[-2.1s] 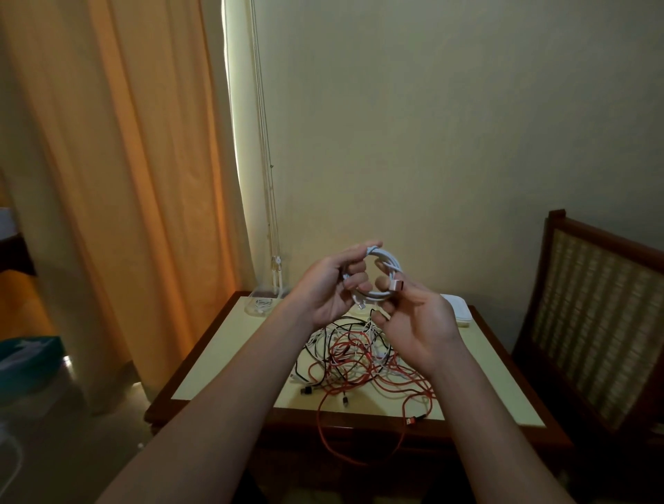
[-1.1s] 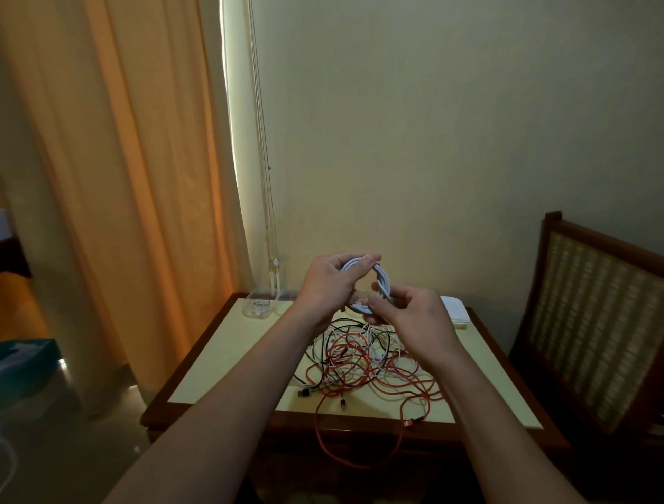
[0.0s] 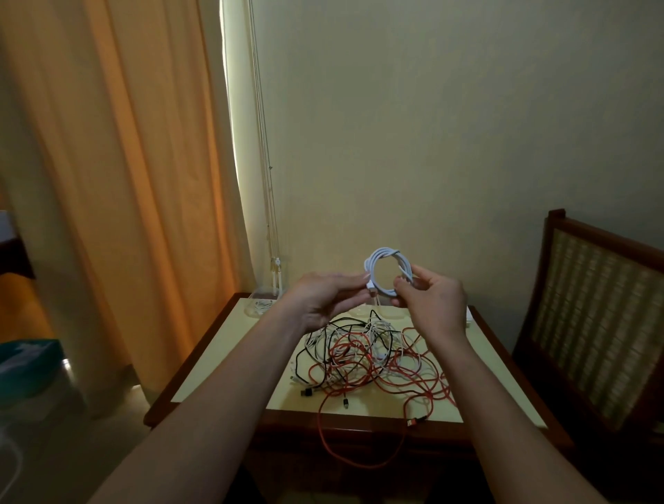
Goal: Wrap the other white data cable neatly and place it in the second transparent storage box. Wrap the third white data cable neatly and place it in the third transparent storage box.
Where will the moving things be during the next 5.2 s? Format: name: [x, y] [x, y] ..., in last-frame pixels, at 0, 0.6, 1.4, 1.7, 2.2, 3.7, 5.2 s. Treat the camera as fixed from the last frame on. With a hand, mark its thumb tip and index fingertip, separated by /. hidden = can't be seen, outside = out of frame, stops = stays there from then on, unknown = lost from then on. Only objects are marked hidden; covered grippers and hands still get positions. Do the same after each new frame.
coiled white data cable: [389, 271] [368, 268] [338, 312] [312, 303] [282, 302] [262, 305] [262, 305]
left hand: [370, 280]/[371, 283] [361, 259]/[359, 267] [321, 308]/[323, 327] [276, 334]/[272, 349] [260, 345]/[245, 332] [290, 311]/[270, 292] [370, 294]/[368, 317]
right hand: [397, 281]/[395, 265] [380, 279]/[374, 266] [344, 317]/[351, 305] [320, 304]/[323, 296] [288, 300]/[288, 294] [314, 287]/[319, 288] [409, 243]/[405, 250]

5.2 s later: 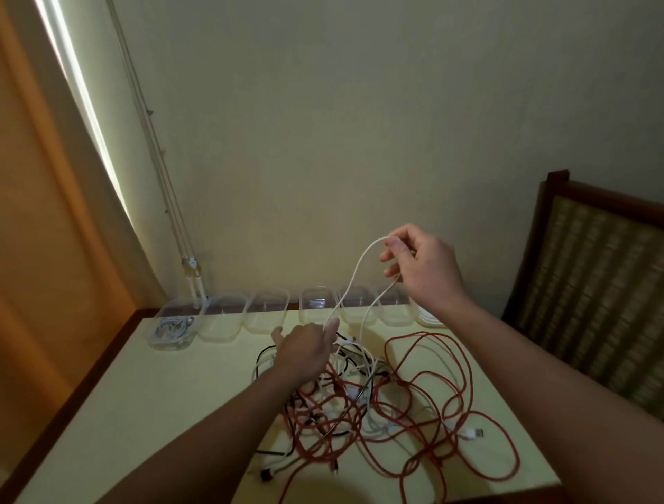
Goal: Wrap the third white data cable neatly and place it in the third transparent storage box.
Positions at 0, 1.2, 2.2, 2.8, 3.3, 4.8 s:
white USB data cable: [371, 260] [342, 290] [381, 279] [365, 228] [351, 216] [325, 252]
left hand: [333, 316]/[331, 350] [336, 312]/[345, 317] [371, 348]/[365, 356] [335, 239]/[342, 241] [311, 212]/[320, 212] [284, 245]/[292, 245]
right hand: [394, 236]/[387, 248] [359, 282]/[348, 303] [393, 241]/[372, 270] [352, 339]/[359, 309] [363, 264]/[350, 275] [359, 273]/[357, 277]

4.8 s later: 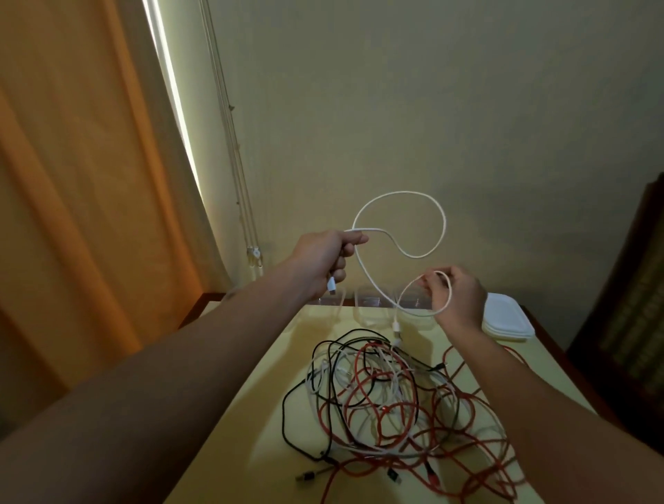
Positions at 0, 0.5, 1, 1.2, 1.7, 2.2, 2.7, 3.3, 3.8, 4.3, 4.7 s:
white USB data cable: [396, 251] [436, 283] [571, 366] [636, 381] [643, 383] [578, 414] [585, 417] [577, 432] outside [614, 420] [435, 210]
left hand: [357, 242]/[365, 242] [399, 258]/[388, 264] [416, 252]/[471, 247] [458, 241]/[515, 223] [525, 222]/[600, 187] [314, 214]/[360, 166] [571, 325]/[534, 244] [591, 366]/[658, 286] [639, 396]/outside [603, 266]/outside [324, 108]/[426, 3]
right hand: [430, 276]/[427, 280] [453, 324]/[455, 325] [608, 413]/[589, 423] [649, 441]/outside outside/[563, 340] outside/[648, 452] outside outside unknown

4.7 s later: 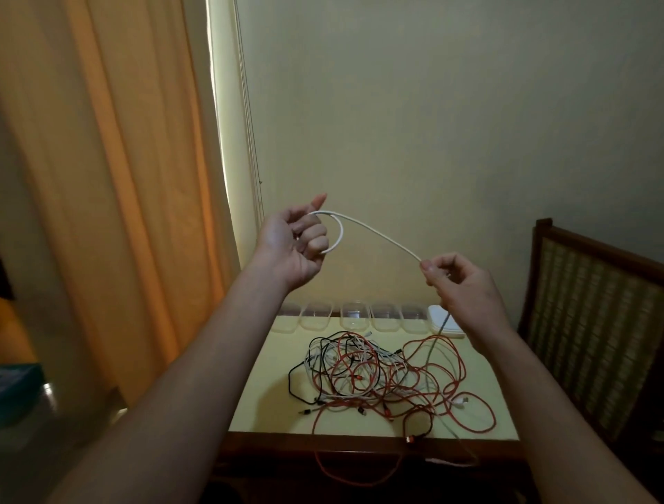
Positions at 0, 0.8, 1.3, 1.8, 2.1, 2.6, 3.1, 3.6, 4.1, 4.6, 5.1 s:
white USB data cable: [337, 231] [375, 266] [378, 263] [381, 265] [378, 263] [329, 231] [333, 241] [364, 273] [373, 271] [365, 269] [334, 251]
left hand: [314, 212]/[330, 198] [375, 251]/[392, 247] [375, 228]/[398, 233] [376, 224]/[395, 233] [372, 230]/[395, 229] [308, 212]/[324, 202] [318, 217]/[324, 211] [371, 242]/[381, 248] [370, 234]/[386, 239] [360, 233]/[377, 239] [322, 224]/[335, 221]
right hand: [424, 262]/[425, 271] [384, 246]/[383, 263] [409, 233]/[385, 265] [397, 229]/[371, 253] [394, 229]/[393, 270] [421, 240]/[423, 260] [401, 261]/[398, 284] [380, 243]/[393, 272] [387, 235]/[368, 265] [391, 240]/[370, 266] [396, 293]/[387, 301]

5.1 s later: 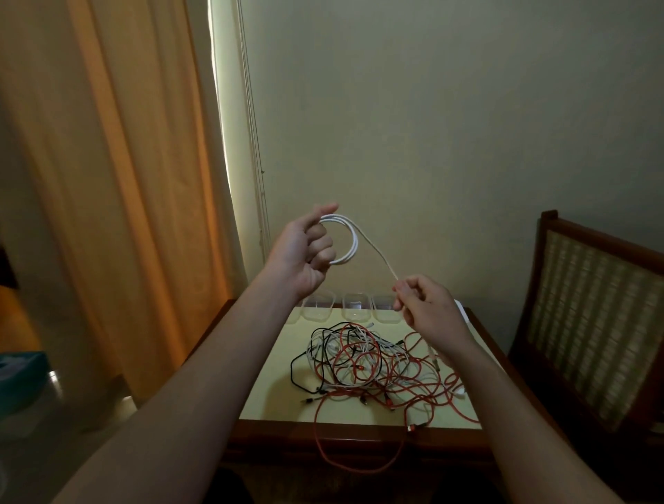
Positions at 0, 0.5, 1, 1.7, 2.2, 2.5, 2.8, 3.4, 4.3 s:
white USB data cable: [338, 240] [340, 243] [375, 268] [363, 261] [366, 249] [370, 251] [374, 252] [381, 253] [388, 279]
left hand: [326, 212]/[339, 210] [330, 220]/[339, 215] [366, 246]/[375, 241] [364, 228]/[373, 228] [373, 209]/[387, 213] [366, 216]/[378, 213] [362, 220]/[374, 216] [367, 222]/[377, 221] [380, 261]/[392, 259]
right hand: [400, 283]/[391, 291] [394, 311]/[393, 313] [389, 273]/[386, 270] [387, 266]/[374, 261] [424, 316]/[420, 319] [413, 312]/[408, 314] [401, 292]/[400, 292] [375, 267]/[375, 259] [389, 282]/[376, 285]

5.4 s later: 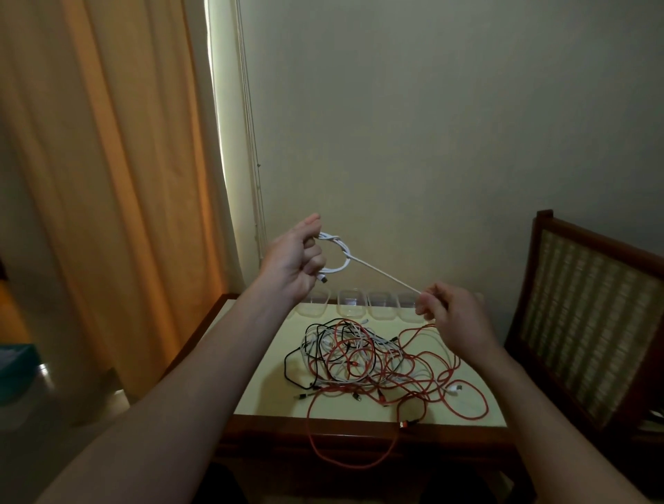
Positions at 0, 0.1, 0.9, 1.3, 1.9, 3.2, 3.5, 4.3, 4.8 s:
white USB data cable: [335, 254] [336, 253] [370, 255] [371, 266] [375, 286] [352, 266] [371, 257] [390, 258] [378, 276]
left hand: [320, 229]/[322, 217] [326, 228]/[327, 220] [353, 230]/[359, 230] [357, 241]/[359, 242] [371, 257]/[378, 263] [340, 240]/[346, 236] [350, 242]/[357, 237] [374, 256]/[380, 265] [369, 287]/[386, 265]
right hand: [423, 294]/[419, 305] [422, 294]/[422, 303] [387, 274]/[392, 263] [374, 270]/[353, 264] [374, 293]/[374, 319] [370, 332]/[370, 342] [374, 294]/[369, 299] [394, 264]/[384, 255] [400, 278]/[368, 276]

